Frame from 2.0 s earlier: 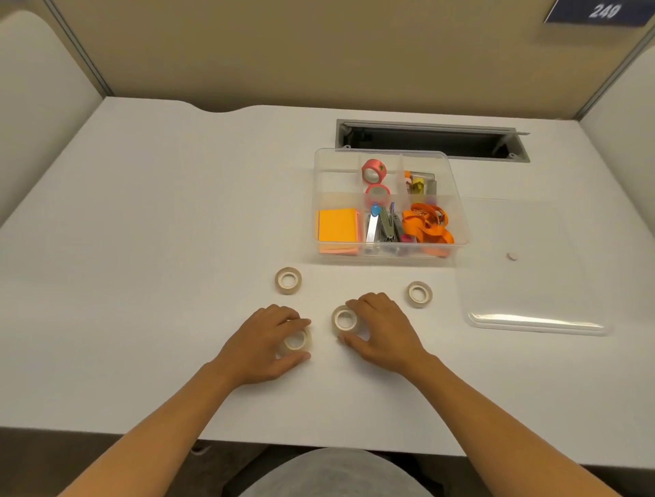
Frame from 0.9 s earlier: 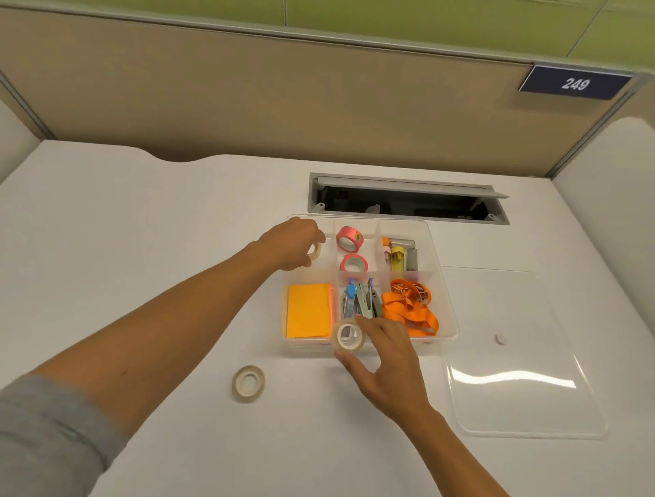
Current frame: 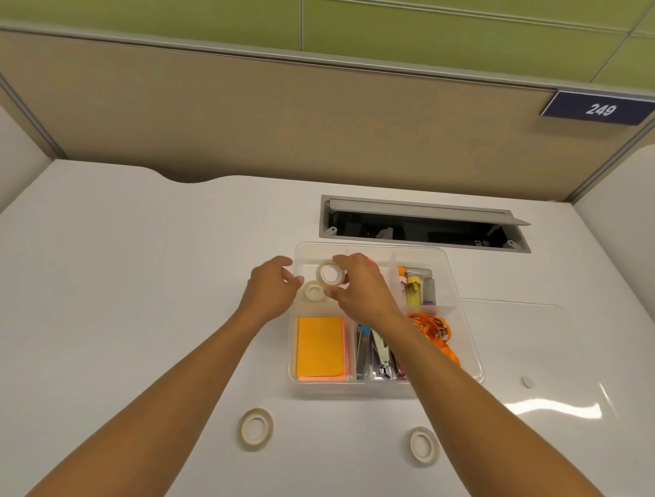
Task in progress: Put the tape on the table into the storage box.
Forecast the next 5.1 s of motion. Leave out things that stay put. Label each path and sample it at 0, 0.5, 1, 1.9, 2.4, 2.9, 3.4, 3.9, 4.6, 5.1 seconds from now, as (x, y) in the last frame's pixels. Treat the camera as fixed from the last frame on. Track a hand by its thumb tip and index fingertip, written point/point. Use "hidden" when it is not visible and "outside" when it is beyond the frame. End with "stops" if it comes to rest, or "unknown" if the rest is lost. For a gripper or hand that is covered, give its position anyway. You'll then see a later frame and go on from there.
beige tape roll: (330, 274) (316, 289) (315, 289) (313, 294) stops
beige tape roll: (255, 427) (255, 427) (255, 427) (255, 427) (255, 427) (255, 427) (261, 429) (273, 426) (327, 269) (323, 272)
beige tape roll: (423, 445) (423, 445) (423, 445) (423, 445) (423, 445) (423, 445) (421, 443) (390, 442) (382, 359) (386, 352)
left hand: (302, 274)/(291, 260) (299, 283)/(291, 267) (300, 283)/(291, 266) (298, 284)/(290, 266) (299, 284)/(290, 266) (267, 332)/(259, 320) (277, 457)/(265, 400) (287, 453)/(283, 409) (332, 284)/(331, 254) (325, 278)/(336, 259)
right hand: (326, 288)/(331, 260) (321, 295)/(309, 272) (317, 295)/(307, 279) (311, 293)/(304, 285) (320, 290)/(306, 266) (400, 348)/(397, 327) (404, 447)/(419, 413) (377, 451)/(382, 416) (374, 364)/(379, 335) (379, 357)/(384, 329)

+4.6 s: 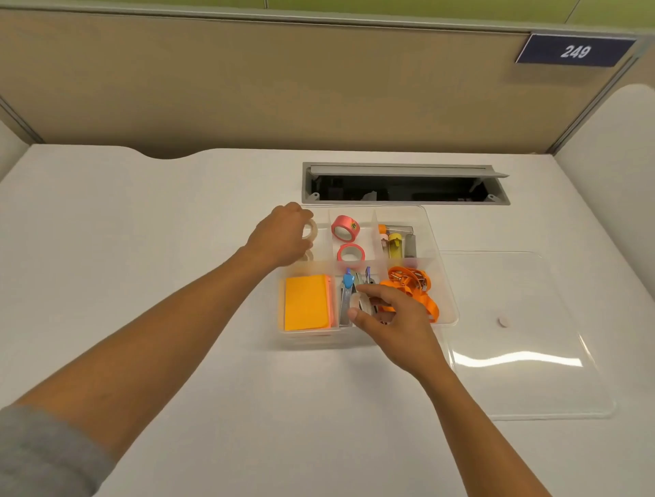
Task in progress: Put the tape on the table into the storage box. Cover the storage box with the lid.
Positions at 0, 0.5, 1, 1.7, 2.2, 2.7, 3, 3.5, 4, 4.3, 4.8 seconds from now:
beige tape roll: (360, 304) (363, 297) (338, 256) (301, 229) (299, 233) (296, 236) (295, 235) (293, 235) (299, 236) stops
left hand: (313, 243)/(310, 215) (308, 240)/(318, 221) (289, 233)/(279, 216) (276, 247)/(273, 237) (276, 247)/(272, 239) (277, 247)/(273, 240) (278, 247)/(273, 240) (278, 246)/(273, 239) (274, 238)/(266, 236) (280, 283)/(269, 273) (282, 304)/(272, 294)
right hand: (351, 308)/(356, 282) (356, 301)/(359, 276) (323, 255)/(335, 237) (295, 236)/(303, 223) (308, 230)/(309, 224) (305, 234)/(306, 233) (292, 232)/(303, 230) (287, 242)/(298, 233) (366, 234)/(374, 221) (497, 314)/(506, 308) (548, 413)/(589, 411)

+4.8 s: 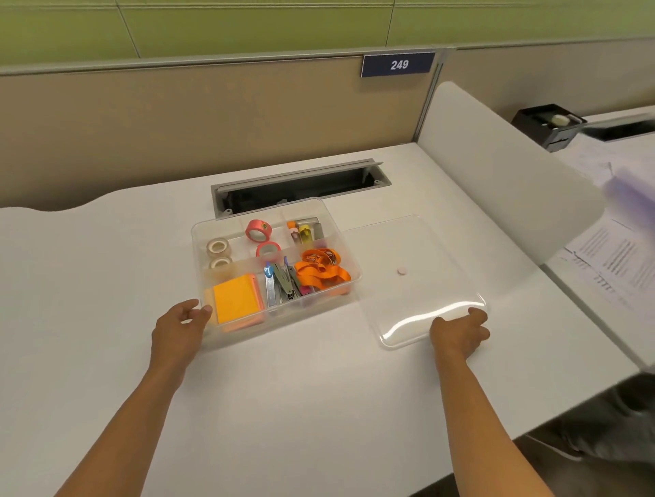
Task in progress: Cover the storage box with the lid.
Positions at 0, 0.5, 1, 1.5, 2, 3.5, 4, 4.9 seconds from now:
clear plastic lid: (411, 279) (410, 274) (415, 195) (276, 231) (265, 262) (280, 260) (280, 261) (285, 269)
left hand: (209, 303)/(200, 299) (207, 305)/(206, 304) (179, 287)/(177, 288) (113, 257)/(162, 264) (172, 295)/(168, 279) (199, 280)/(191, 271) (199, 280)/(190, 264) (234, 234)/(203, 218)
right hand: (442, 325)/(468, 314) (444, 319)/(447, 312) (438, 243)/(452, 241) (354, 236)/(346, 229) (346, 245)/(344, 227) (345, 241)/(342, 232) (347, 240)/(342, 234) (300, 218)/(310, 199)

